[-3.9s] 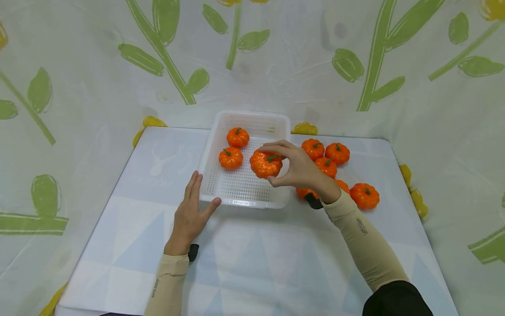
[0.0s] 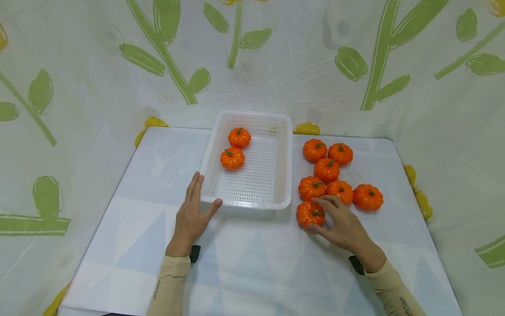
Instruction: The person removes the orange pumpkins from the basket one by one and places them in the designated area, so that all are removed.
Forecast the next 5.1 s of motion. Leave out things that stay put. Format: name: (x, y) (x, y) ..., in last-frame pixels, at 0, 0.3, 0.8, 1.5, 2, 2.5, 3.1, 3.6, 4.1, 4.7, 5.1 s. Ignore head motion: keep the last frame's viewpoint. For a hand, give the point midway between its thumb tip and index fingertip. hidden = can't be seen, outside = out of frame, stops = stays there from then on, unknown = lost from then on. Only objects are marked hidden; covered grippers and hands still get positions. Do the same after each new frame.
right hand: (311, 215) (314, 206) (316, 188) (292, 168) (271, 145) (256, 123) (236, 126) (229, 138) (227, 151) (227, 159) (228, 159)

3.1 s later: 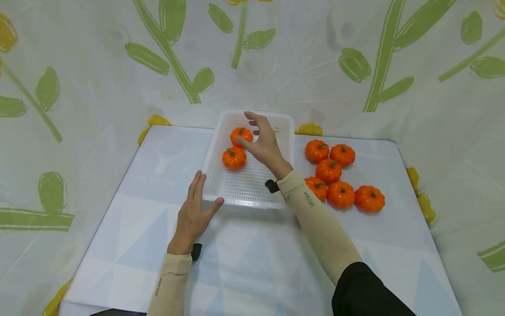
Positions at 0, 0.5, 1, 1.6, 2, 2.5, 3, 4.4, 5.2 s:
small orange pumpkin: (234, 158) (234, 158) (234, 158) (233, 157) (233, 157) (233, 156) (231, 153) (259, 142) (288, 157)
right hand: (239, 126) (231, 137) (229, 150) (229, 158) (230, 158) (229, 155) (228, 153) (255, 142) (287, 157)

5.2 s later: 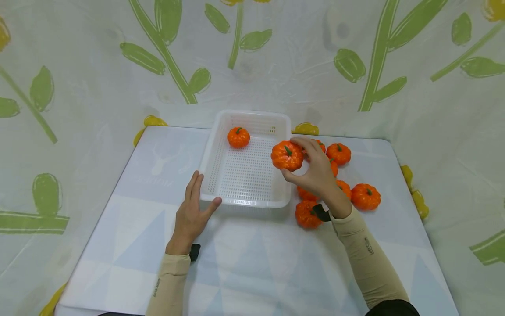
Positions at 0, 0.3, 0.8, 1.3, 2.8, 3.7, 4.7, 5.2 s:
small orange pumpkin: (286, 156) (298, 163) (317, 175) (331, 182) (344, 211) (339, 219) stops
right hand: (285, 156) (296, 163) (316, 176) (331, 182) (346, 215) (339, 222) (343, 216) (337, 185)

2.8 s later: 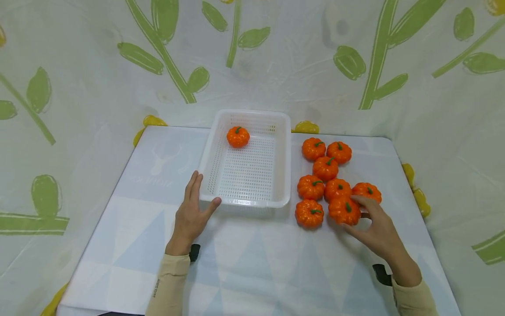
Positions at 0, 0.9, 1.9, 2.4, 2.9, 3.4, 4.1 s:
right hand: (346, 214) (340, 221) (343, 216) (337, 185) (303, 171) (284, 155) (256, 116)

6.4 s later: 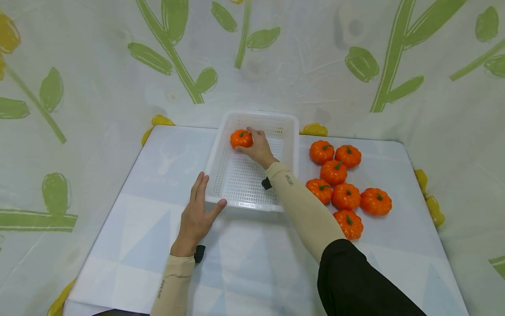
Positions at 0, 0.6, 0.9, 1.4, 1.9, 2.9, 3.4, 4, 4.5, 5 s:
small orange pumpkin: (241, 140) (240, 144) (240, 143) (241, 138) (240, 134) (258, 132) (287, 142) (314, 159) (345, 168) (367, 178)
right hand: (239, 137) (237, 143) (237, 141) (239, 136) (238, 132) (257, 130) (287, 140) (314, 157) (347, 167) (367, 177)

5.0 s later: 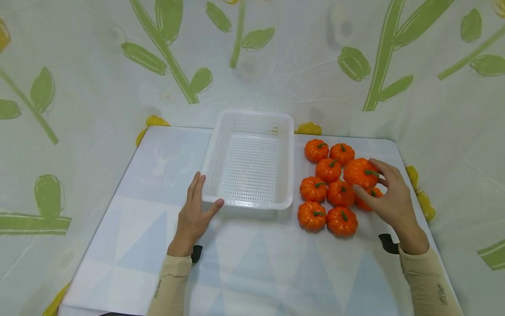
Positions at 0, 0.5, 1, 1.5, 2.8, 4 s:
small orange pumpkin: (361, 175) (378, 189) (382, 208) (381, 216) (375, 227) (375, 227)
right hand: (361, 174) (378, 188) (380, 207) (381, 216) (381, 217) (377, 151)

